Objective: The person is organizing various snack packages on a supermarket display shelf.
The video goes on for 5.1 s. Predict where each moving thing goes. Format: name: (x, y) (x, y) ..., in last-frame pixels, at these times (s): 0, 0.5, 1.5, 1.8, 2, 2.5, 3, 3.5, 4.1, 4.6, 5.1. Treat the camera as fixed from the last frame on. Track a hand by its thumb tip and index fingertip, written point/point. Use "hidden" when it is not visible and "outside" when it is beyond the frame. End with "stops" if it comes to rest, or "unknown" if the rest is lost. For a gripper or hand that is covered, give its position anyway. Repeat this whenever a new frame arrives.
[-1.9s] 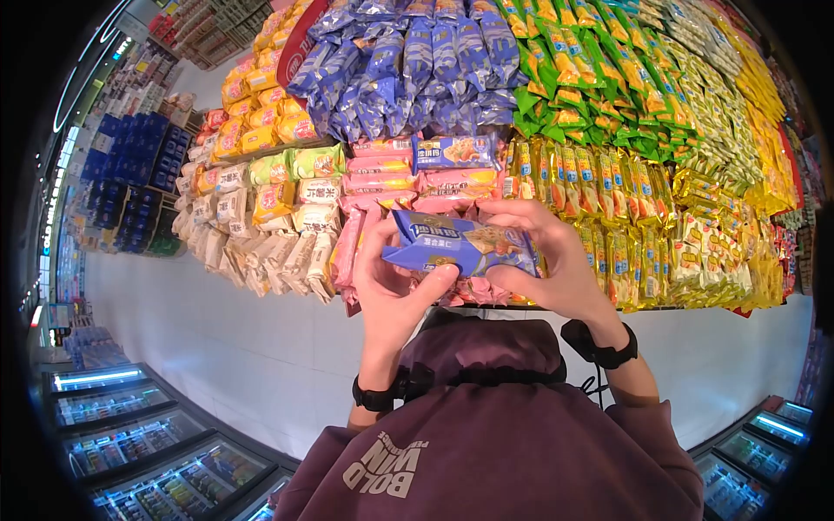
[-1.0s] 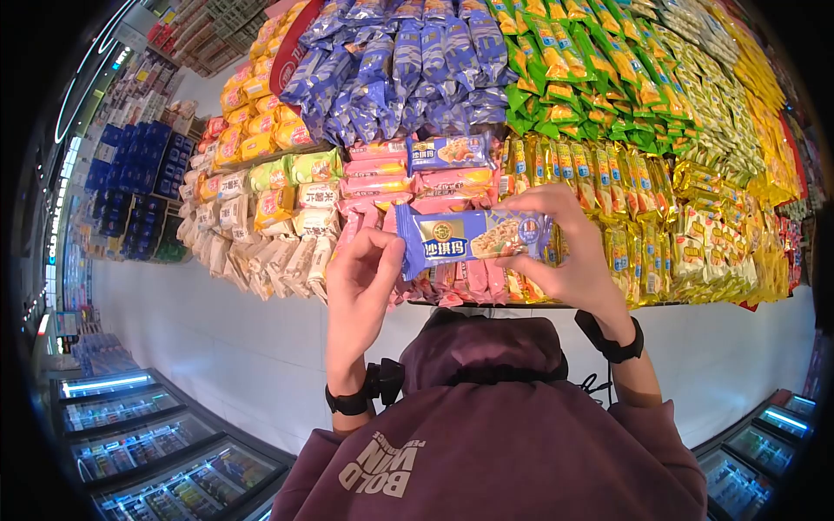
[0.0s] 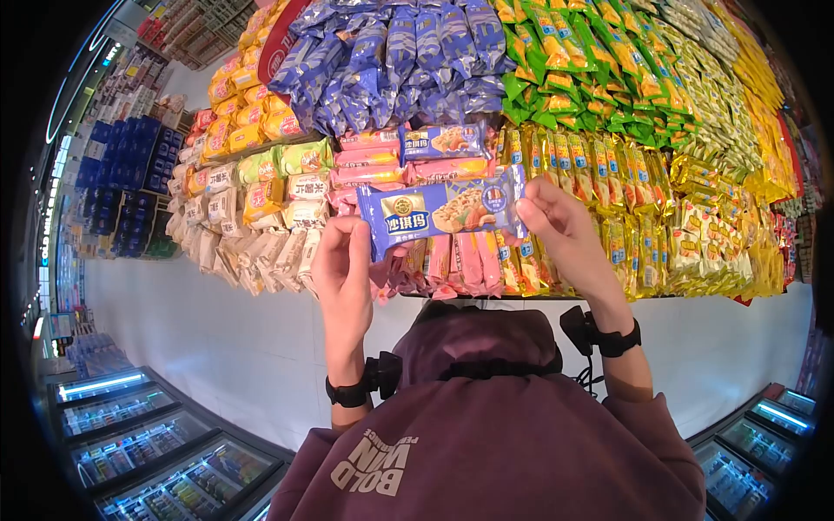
blue sachima snack pack: (443, 212) (440, 212) (437, 239) (445, 244) (445, 247) (451, 239) (442, 241) (440, 251) (442, 243) (430, 235) (425, 234)
left hand: (364, 227)/(372, 233) (408, 232)/(385, 202) (413, 264)/(387, 217) (429, 271)/(401, 210) (439, 278)/(405, 213) (438, 256)/(406, 214) (432, 246)/(411, 220) (448, 278)/(419, 232) (432, 262)/(408, 229) (412, 222)/(409, 198) (406, 243)/(400, 226)
right hand: (518, 204)/(518, 214) (512, 211)/(512, 211) (484, 269)/(501, 187) (488, 267)/(484, 218) (486, 272)/(483, 225) (481, 273)/(485, 216) (479, 273)/(481, 229) (476, 276)/(477, 232) (475, 267)/(476, 221) (449, 288)/(469, 245) (451, 265)/(460, 229)

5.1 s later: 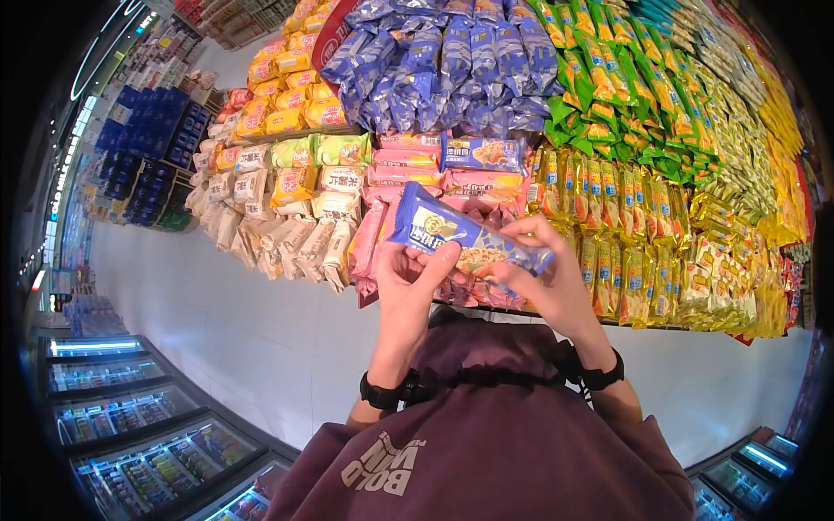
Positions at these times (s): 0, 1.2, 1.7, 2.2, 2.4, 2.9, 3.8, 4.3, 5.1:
blue sachima snack pack: (467, 240) (383, 188) (378, 169) (404, 59) (407, 57) (410, 56) (438, 56) stops
blue sachima snack pack: (483, 154) (483, 154) (483, 154) (483, 154) (483, 154) (483, 154) (483, 154) (478, 155) (421, 220)
left hand: (449, 246)/(443, 229) (347, 216)/(346, 177) (327, 212)/(333, 169) (324, 218)/(335, 182) (320, 222)/(331, 187) (306, 212)/(324, 185) (303, 207)/(316, 184) (318, 207)/(331, 186) (413, 213)/(400, 180)
right hand: (492, 273)/(501, 239) (360, 231)/(372, 176) (365, 197)/(381, 163) (355, 85)/(377, 48) (365, 66)/(387, 52) (376, 77)/(386, 57) (393, 80)/(405, 73) (478, 163)/(474, 141) (459, 206)/(488, 168)

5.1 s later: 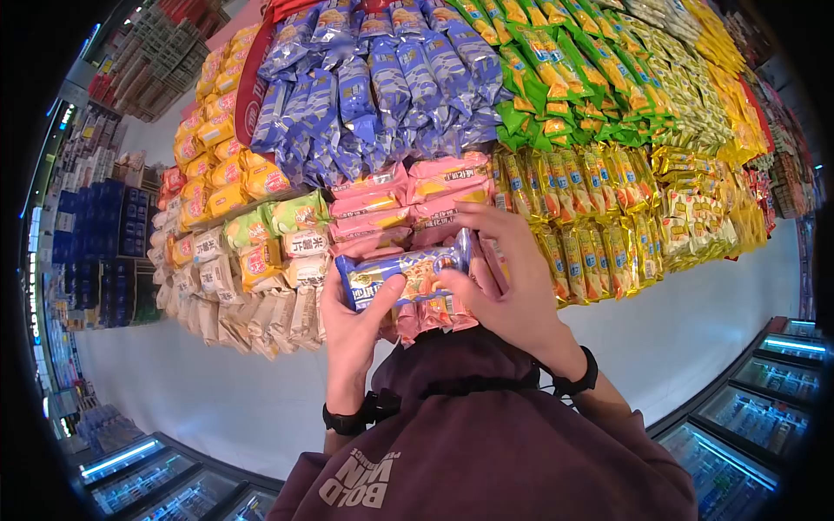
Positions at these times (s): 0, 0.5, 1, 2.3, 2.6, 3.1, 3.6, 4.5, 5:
blue sachima snack pack: (405, 275) (487, 259) (537, 270) (568, 255) (571, 263) (564, 288) (544, 278) (537, 286) (534, 280)
left hand: (400, 278)/(372, 243) (404, 257)/(420, 229) (463, 263)/(477, 240) (507, 286)/(494, 244) (513, 297)/(512, 296) (509, 277)/(499, 277) (478, 269)/(472, 263) (547, 298)/(511, 269) (501, 300)/(484, 265)
right hand: (449, 267)/(468, 221) (542, 227)/(539, 239) (591, 229)/(584, 247) (605, 226)/(593, 241) (610, 225)/(605, 245) (599, 233)/(592, 251) (566, 290)/(558, 254) (565, 264)/(548, 240) (556, 290)/(562, 247)

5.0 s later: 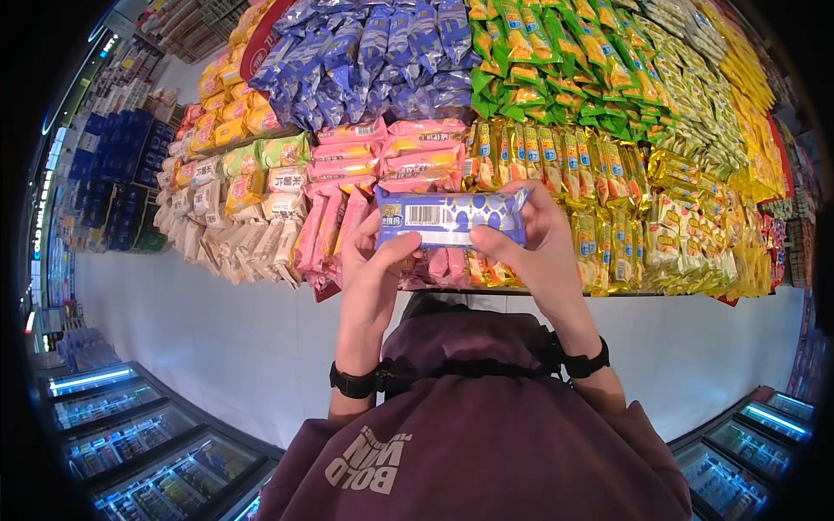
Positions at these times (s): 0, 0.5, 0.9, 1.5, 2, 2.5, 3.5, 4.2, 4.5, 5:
blue sachima snack pack: (451, 219) (452, 236) (440, 220) (447, 223) (457, 221) (448, 222) (444, 221) (448, 232) stops
left hand: (416, 236)/(412, 202) (428, 265)/(412, 218) (424, 241)/(401, 200) (437, 249)/(406, 204) (438, 247)/(408, 200) (421, 222)/(395, 187) (421, 236)/(408, 205) (436, 260)/(414, 221) (434, 244)/(421, 219) (448, 244)/(429, 228)
right hand: (473, 234)/(495, 196) (480, 262)/(490, 210) (473, 242)/(491, 180) (488, 245)/(486, 200) (475, 250)/(485, 205) (481, 226)/(484, 193) (469, 253)/(475, 198) (472, 254)/(486, 189) (471, 246)/(485, 195) (474, 255)/(478, 215)

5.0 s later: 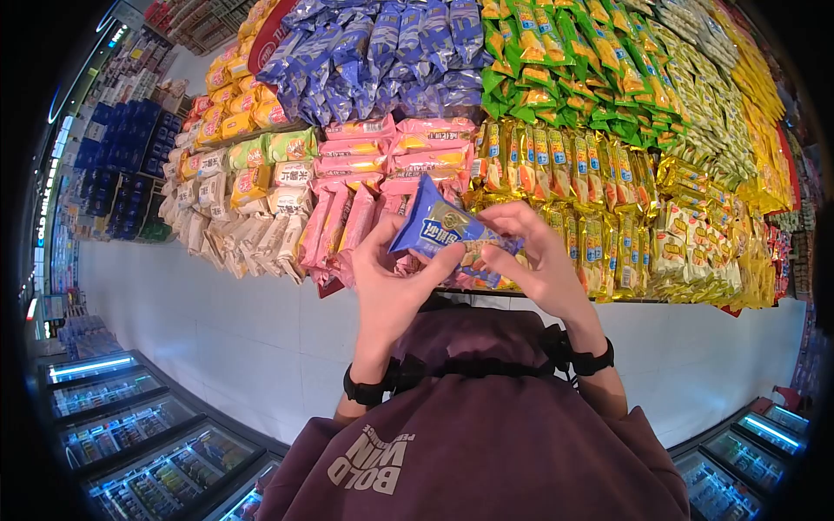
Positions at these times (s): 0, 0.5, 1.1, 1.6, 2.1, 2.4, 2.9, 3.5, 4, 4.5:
blue sachima snack pack: (456, 234) (440, 250) (409, 212) outside outside outside outside outside stops
left hand: (454, 246)/(435, 229) (450, 269)/(434, 225) (395, 231)/(391, 210) (310, 193)/(323, 178) (285, 194)/(295, 181) (286, 188)/(298, 177) (280, 188)/(291, 176) (285, 187)/(296, 177) (330, 186)/(344, 177) (341, 188)/(357, 180)
right hand: (479, 258)/(485, 217) (472, 269)/(474, 221) (410, 236)/(412, 183) outside outside outside (344, 4)/outside outside outside outside

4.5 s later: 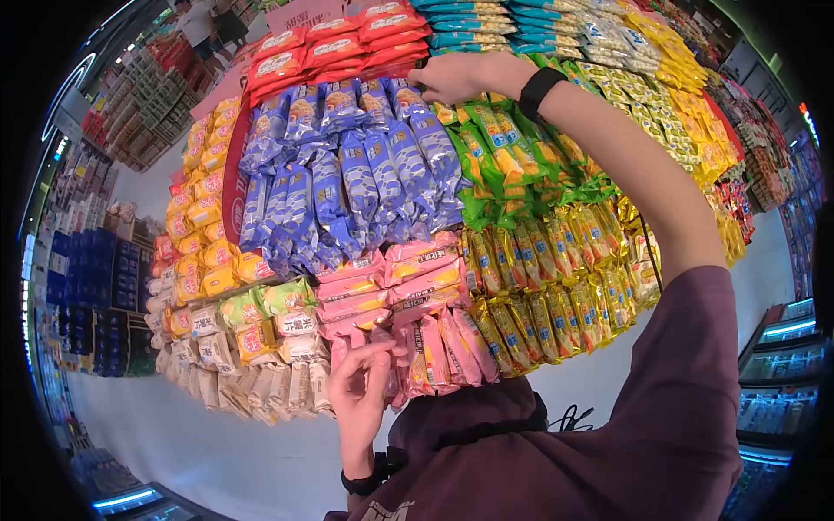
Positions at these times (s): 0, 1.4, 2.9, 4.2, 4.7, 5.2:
left hand: (382, 356)/(391, 343) (402, 348)/(409, 336) (411, 354)/(419, 341) (461, 350)/(468, 336) (500, 343)/(505, 332) (508, 342)/(512, 329)
right hand: (425, 97)/(417, 82) (468, 76)/(478, 54) (495, 69)/(509, 57) (580, 89)/(583, 75) (584, 129)/(592, 118) (588, 118)/(592, 110)

